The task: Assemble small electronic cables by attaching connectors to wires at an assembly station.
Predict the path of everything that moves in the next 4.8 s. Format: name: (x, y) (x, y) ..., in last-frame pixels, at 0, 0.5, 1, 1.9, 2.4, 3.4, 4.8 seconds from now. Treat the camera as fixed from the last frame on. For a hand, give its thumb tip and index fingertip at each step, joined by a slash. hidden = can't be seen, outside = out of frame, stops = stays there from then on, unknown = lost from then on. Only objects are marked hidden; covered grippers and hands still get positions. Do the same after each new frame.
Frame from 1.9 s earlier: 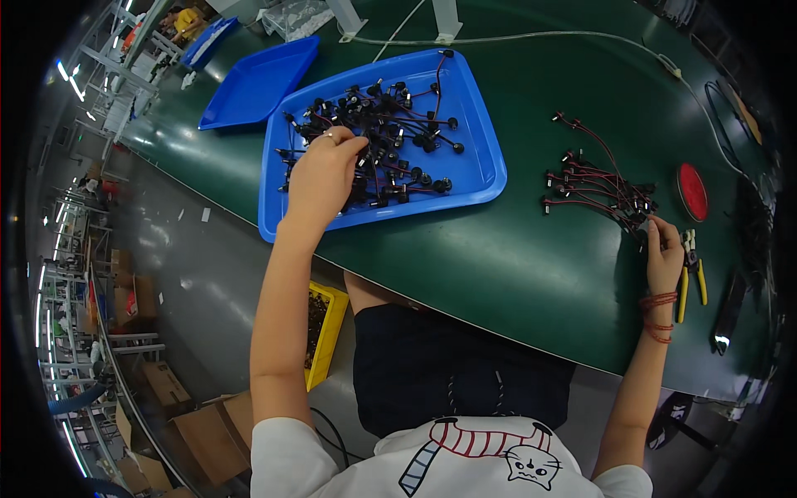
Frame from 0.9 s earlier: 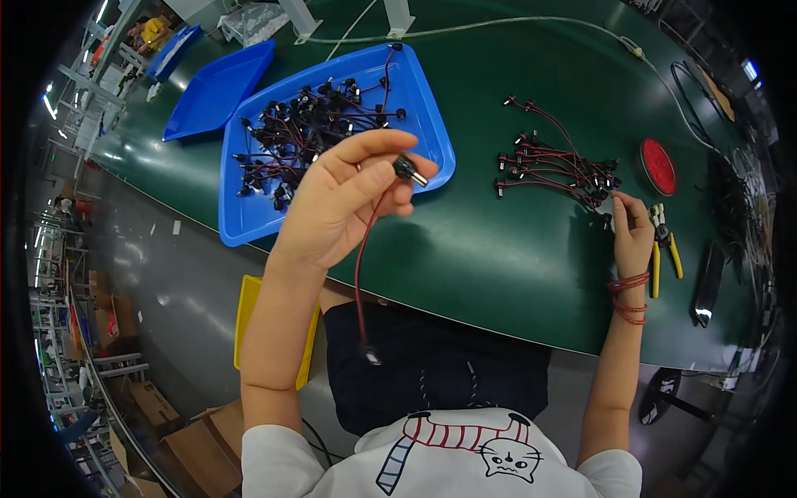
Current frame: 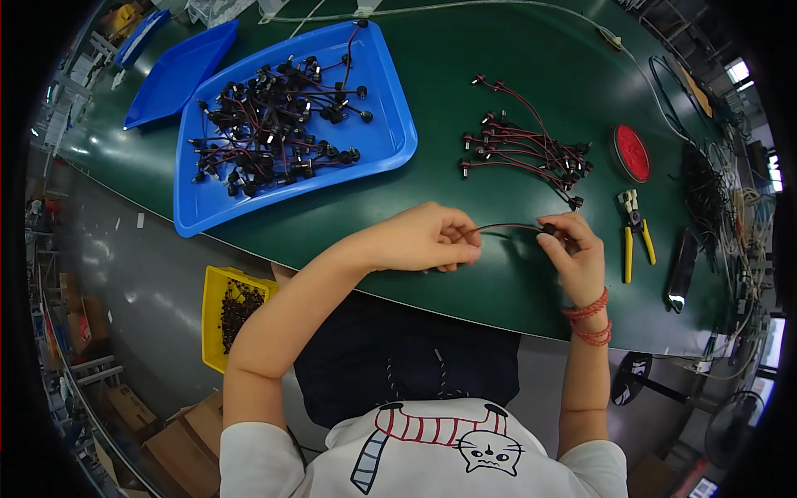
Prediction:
red-black cable with two plugs: (498, 225) (488, 217) (491, 229) (494, 226) (455, 238) (469, 232) (456, 206)
left hand: (475, 253)/(476, 240) (441, 240)/(442, 228) (442, 245)/(449, 224) (432, 241)/(442, 224) (447, 240)/(458, 224) (436, 227)/(454, 218) (504, 254)/(494, 237)
right hand: (541, 241)/(542, 223) (574, 234)/(571, 219) (627, 147)/(629, 144) (638, 147)/(636, 146) (463, 216)/(463, 213) unknown

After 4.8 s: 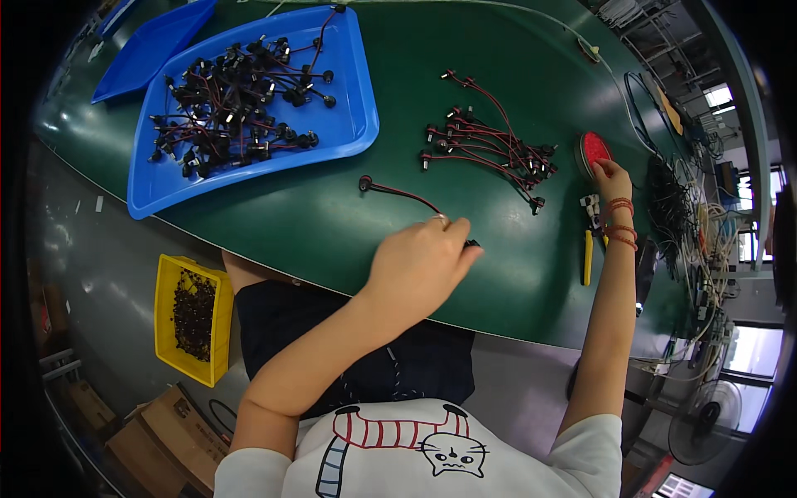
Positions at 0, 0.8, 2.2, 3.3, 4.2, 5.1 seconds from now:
red-black cable with two plugs: (417, 199) (393, 198) (370, 194) (377, 208) (485, 156) (489, 162)
red-black cable with two plugs: (320, 36) (320, 36) (320, 36) (320, 36) (319, 38) (327, 62)
left hand: (464, 250)/(455, 233) (456, 245)/(464, 235) (440, 214)/(457, 208) (442, 229)/(460, 206) (303, 76)/(309, 61) (267, 77)/(281, 60)
right hand: (597, 163)/(600, 162) (609, 157)/(610, 155) (459, 226)/(459, 215) (457, 232)/(462, 214) (543, 164)/(549, 152) (553, 168)/(552, 160)

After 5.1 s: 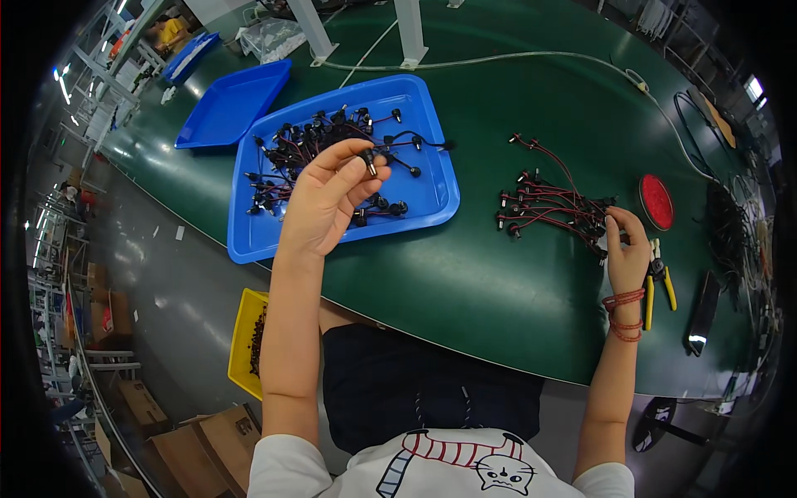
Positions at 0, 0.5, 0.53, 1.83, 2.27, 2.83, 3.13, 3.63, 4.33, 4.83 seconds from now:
red-black cable with two plugs: (408, 144) (491, 241) (493, 241) (511, 319) (549, 291) (537, 292) (537, 291) (538, 287) (514, 277) (478, 266)
left hand: (359, 160)/(368, 143) (531, 308)/(532, 292) (531, 310)/(532, 293) (471, 287)/(479, 282) (504, 287)/(512, 282) (493, 279)/(509, 273) (496, 280)/(511, 274) (498, 281)/(511, 275) (465, 273)/(472, 264) (468, 288)/(463, 268)
right hand: (612, 220)/(612, 212) (560, 264)/(553, 244) (564, 265)/(557, 246) (664, 198)/(666, 197) (526, 285)/(528, 279) (520, 290)/(522, 286) (520, 288)/(520, 284) (520, 297)/(514, 287) (576, 275)/(575, 252) (654, 202)/(656, 200)

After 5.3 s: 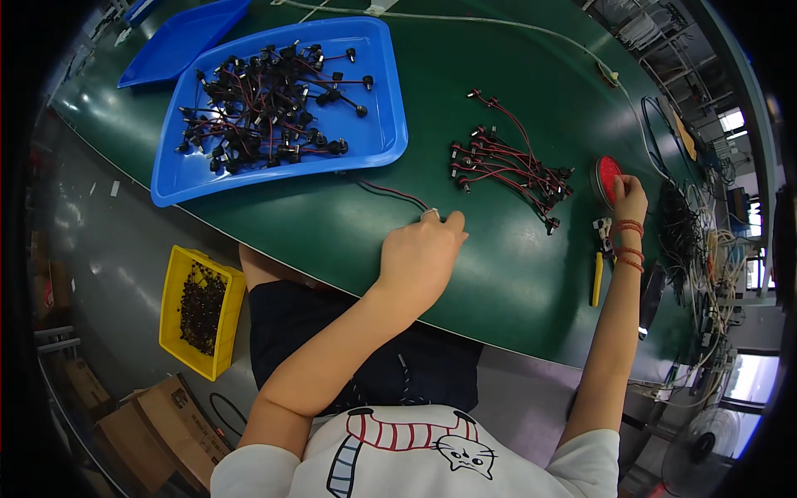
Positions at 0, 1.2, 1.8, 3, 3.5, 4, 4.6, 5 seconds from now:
red-black cable with two plugs: (398, 194) (393, 202) (393, 202) (399, 201) (398, 209) (414, 186) (495, 176) (507, 178)
left hand: (461, 238)/(447, 229) (454, 228)/(468, 225) (456, 225)/(467, 224) (458, 229)/(469, 228) (461, 239)/(469, 230) (463, 265)/(477, 233) (442, 252)/(451, 229) (314, 127)/(305, 115)
right hand: (618, 178)/(619, 180) (478, 241)/(479, 235) (473, 241)/(477, 238) (483, 236)/(485, 223) (470, 232)/(468, 221) (471, 246)/(461, 244) (550, 195)/(544, 195) (560, 189)/(561, 183)

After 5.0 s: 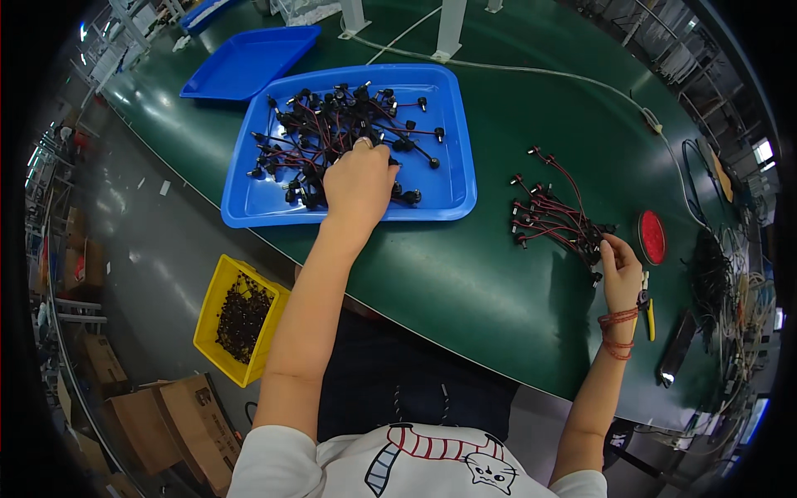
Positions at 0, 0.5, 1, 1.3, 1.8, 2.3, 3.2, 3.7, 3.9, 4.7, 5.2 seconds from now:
red-black cable with two plugs: hidden (386, 156) (442, 95) (473, 180) (500, 282) (481, 287) (543, 291) (527, 287) (508, 285) (506, 283) (510, 289)
left hand: (387, 170)/(379, 158) (387, 168)/(390, 151) (440, 117)/(451, 98) (523, 299)/(534, 293) (456, 277)/(451, 257) (433, 294)/(421, 283) (493, 284)/(500, 269) (486, 278)/(501, 266) stops
right hand: (605, 242)/(606, 235) (612, 247)/(608, 240) (609, 249)/(605, 243) (613, 247)/(609, 240) (655, 228)/(658, 226) (648, 232)/(652, 233) (601, 250)/(599, 242) (517, 282)/(517, 274) (514, 281)/(513, 274) (517, 289)/(513, 278) (520, 299)/(506, 284)

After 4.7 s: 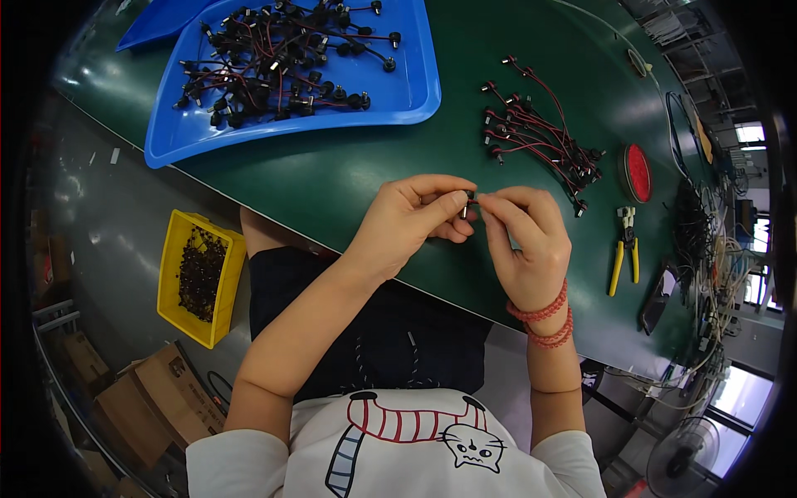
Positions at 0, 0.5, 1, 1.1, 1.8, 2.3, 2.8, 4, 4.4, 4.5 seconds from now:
red-black cable with two plugs: (479, 204) (485, 212) (467, 190) (467, 190) (471, 198) (469, 178) (434, 163) (422, 173) stops
left hand: (458, 195)/(473, 186) (459, 195)/(473, 190) (431, 206)/(424, 184) (467, 238)/(455, 219) (495, 266)/(489, 241) (497, 256)/(494, 237) (497, 230)/(507, 213) (487, 207)/(502, 201) stops
right hand: (493, 213)/(489, 199) (495, 226)/(479, 206) (641, 159)/(643, 160) (643, 160)/(645, 161) (643, 168)/(647, 167) (576, 190)/(571, 177) (519, 230)/(517, 222) (502, 219)/(505, 213) stops

